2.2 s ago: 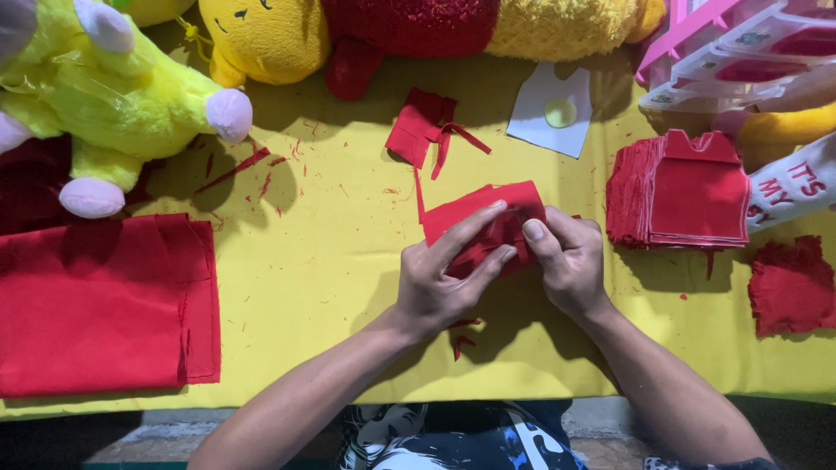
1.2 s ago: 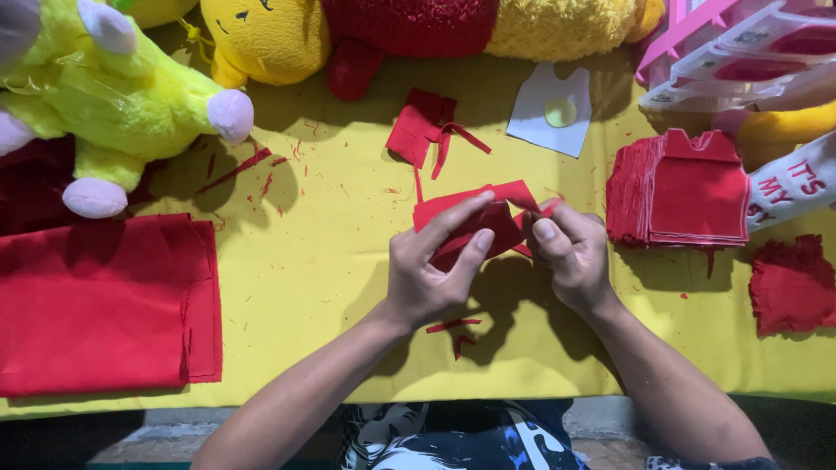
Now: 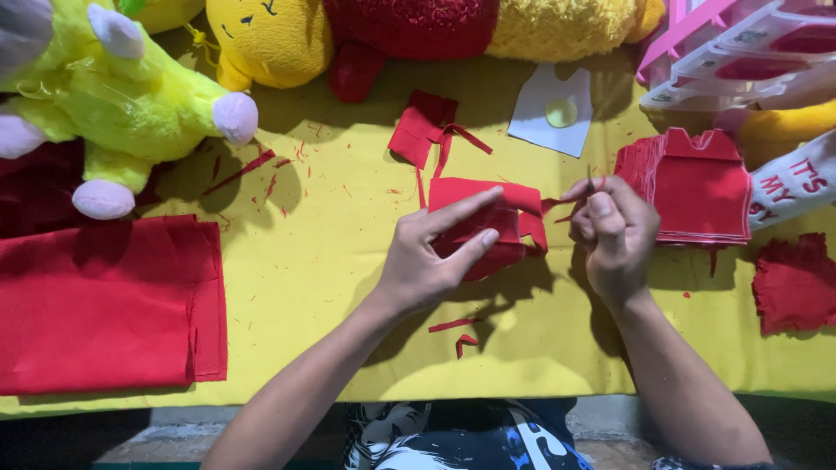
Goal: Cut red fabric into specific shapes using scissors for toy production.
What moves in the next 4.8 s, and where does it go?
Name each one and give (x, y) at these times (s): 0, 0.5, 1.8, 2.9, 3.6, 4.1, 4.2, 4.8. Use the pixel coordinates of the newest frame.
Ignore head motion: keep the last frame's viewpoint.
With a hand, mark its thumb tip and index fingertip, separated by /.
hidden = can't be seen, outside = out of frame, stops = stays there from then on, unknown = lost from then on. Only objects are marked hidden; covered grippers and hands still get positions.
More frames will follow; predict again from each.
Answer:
red fabric piece with chalk outline: (486, 226) (482, 222) (468, 216) stops
small black thread snips: (592, 191) (597, 188) (536, 229) stops
right hand: (598, 195)/(569, 198) (603, 194)/(572, 194) (523, 220)/(510, 230) (524, 220)/(514, 232) (523, 219)/(514, 234) (532, 217)/(520, 232) (528, 218)/(518, 233) (526, 219)/(516, 233)

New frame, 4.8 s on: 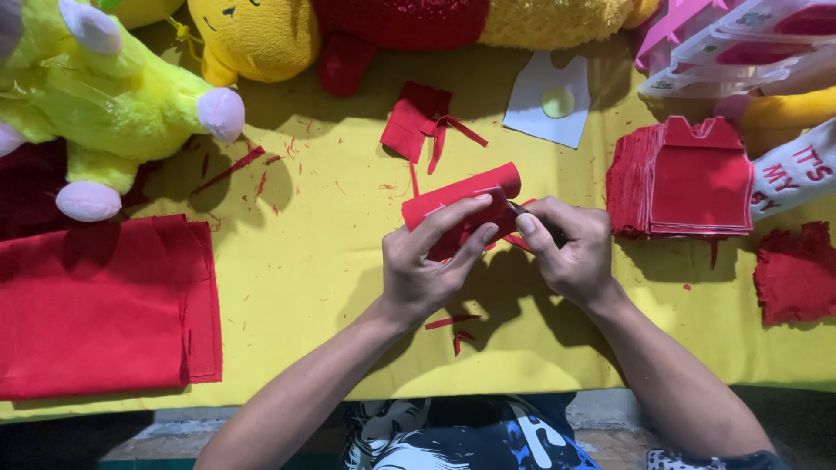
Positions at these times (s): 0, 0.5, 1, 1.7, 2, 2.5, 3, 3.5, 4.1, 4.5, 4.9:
red fabric piece with chalk outline: (468, 213) (468, 215) (469, 215) (478, 222) stops
left hand: (492, 227)/(487, 203) (493, 228)/(489, 204) (492, 231)/(487, 204) (499, 237)/(494, 208) (501, 237)/(498, 209) stops

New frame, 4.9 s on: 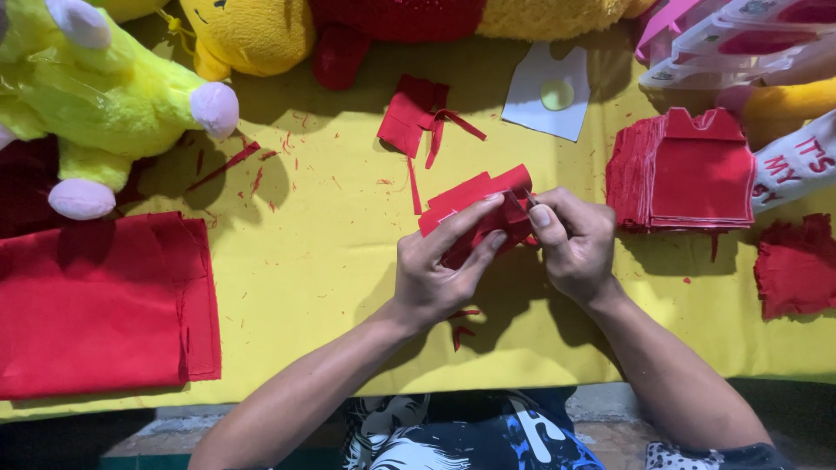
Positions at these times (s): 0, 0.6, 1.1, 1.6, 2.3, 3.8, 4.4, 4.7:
small black thread snips: (537, 208) (552, 198) (540, 219) (545, 199) (530, 217) stops
left hand: (502, 235)/(501, 204) (486, 220)/(477, 191) (488, 220)/(479, 188) (488, 215)/(493, 198) (482, 219)/(488, 200) (493, 226)/(492, 204) stops
right hand: (537, 204)/(525, 222) (557, 198)/(535, 214) (528, 237)/(515, 236) (519, 203)/(517, 206) (523, 225)/(512, 223) (517, 220)/(526, 248) stops

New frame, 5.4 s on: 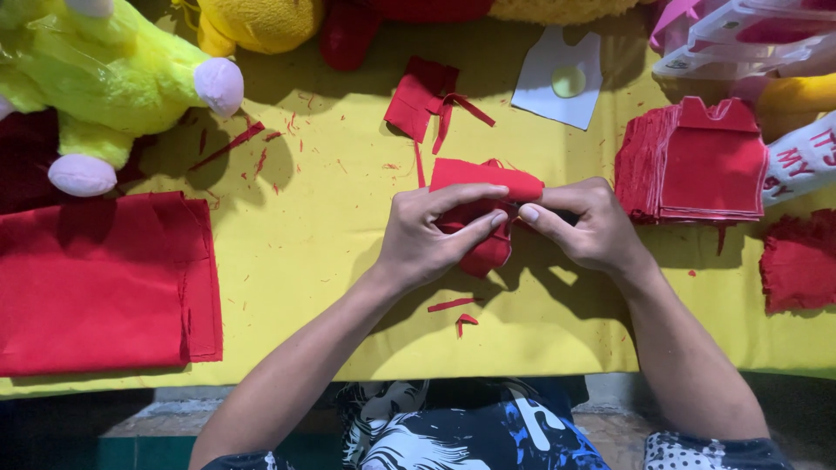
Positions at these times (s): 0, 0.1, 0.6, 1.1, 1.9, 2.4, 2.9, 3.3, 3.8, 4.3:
red fabric piece with chalk outline: (483, 211) (484, 211) (486, 211) (488, 212) (490, 212) (489, 212) (490, 213) (489, 213) (497, 225) (500, 226)
small black thread snips: (536, 209) (537, 209) (537, 208) (538, 209) (538, 211) (538, 209) (537, 210) (548, 208) (597, 184) (566, 180)
left hand: (502, 212)/(508, 190) (504, 211)/(509, 190) (504, 210)/(510, 190) (507, 213)/(513, 190) (507, 214)/(513, 192) (507, 215)/(512, 191) (508, 216)/(513, 192) (498, 211)/(502, 168) (508, 240)/(506, 171) (496, 237)/(496, 162)
right hand: (528, 208)/(526, 228) (524, 207)/(522, 226) (522, 206)/(519, 225) (522, 207)/(513, 221) (520, 207)/(511, 221) (519, 207)/(518, 226) (519, 209)/(507, 218) (534, 211)/(520, 217) (569, 199)/(557, 185) (521, 212)/(521, 182)

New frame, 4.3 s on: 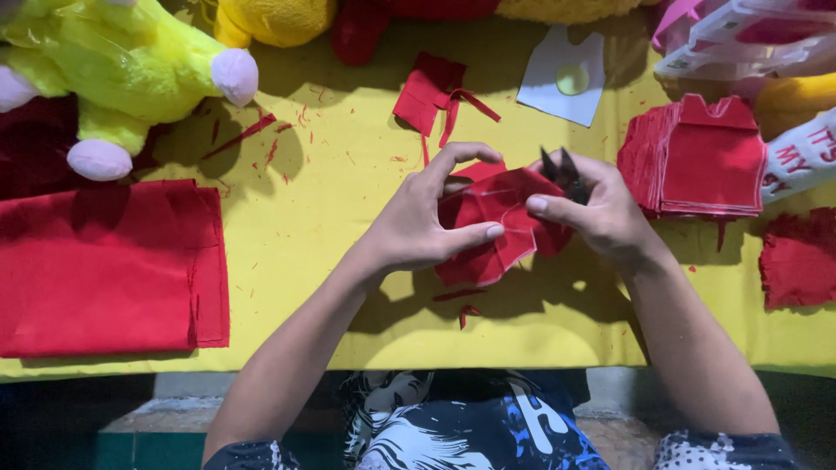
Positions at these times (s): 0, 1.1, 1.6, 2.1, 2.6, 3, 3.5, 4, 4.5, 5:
red fabric piece with chalk outline: (502, 222) (496, 184) (496, 188) (491, 187) (477, 174) (476, 171) (482, 175) (490, 182) stops
small black thread snips: (567, 178) (573, 176) (569, 183) (566, 172) (552, 217) (538, 208) stops
left hand: (497, 232)/(499, 158) (497, 191)/(486, 179) (490, 201)/(483, 176) (504, 216)/(491, 197) (492, 195)/(470, 176) (496, 199)/(474, 175) (502, 208)/(479, 184) (504, 219)/(481, 201) stops
right hand: (523, 209)/(523, 180) (517, 199)/(527, 175) (517, 205)/(524, 179) (538, 182)/(536, 156) (538, 225)/(524, 199) (531, 213)/(518, 208) (527, 208)/(509, 208) (521, 208)/(518, 225) stops

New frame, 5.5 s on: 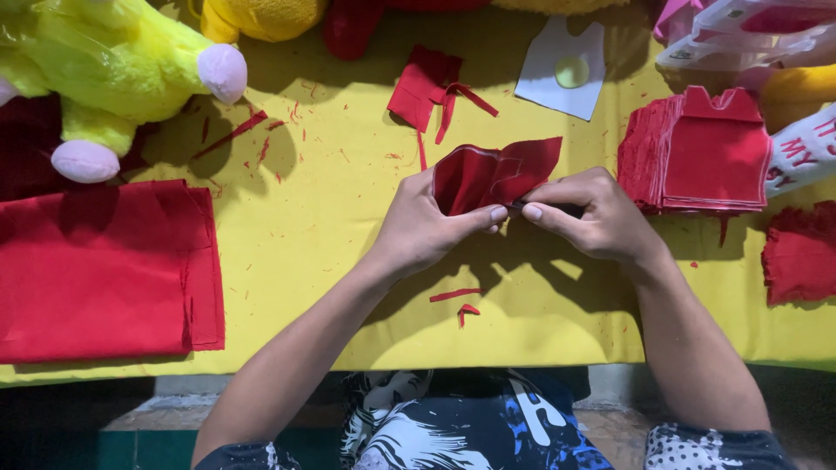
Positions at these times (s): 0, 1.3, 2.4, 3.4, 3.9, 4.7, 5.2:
left hand: (507, 213)/(487, 201) (507, 212)/(480, 197) (504, 205)/(480, 200) (508, 206)/(476, 203) (505, 207)/(474, 206) stops

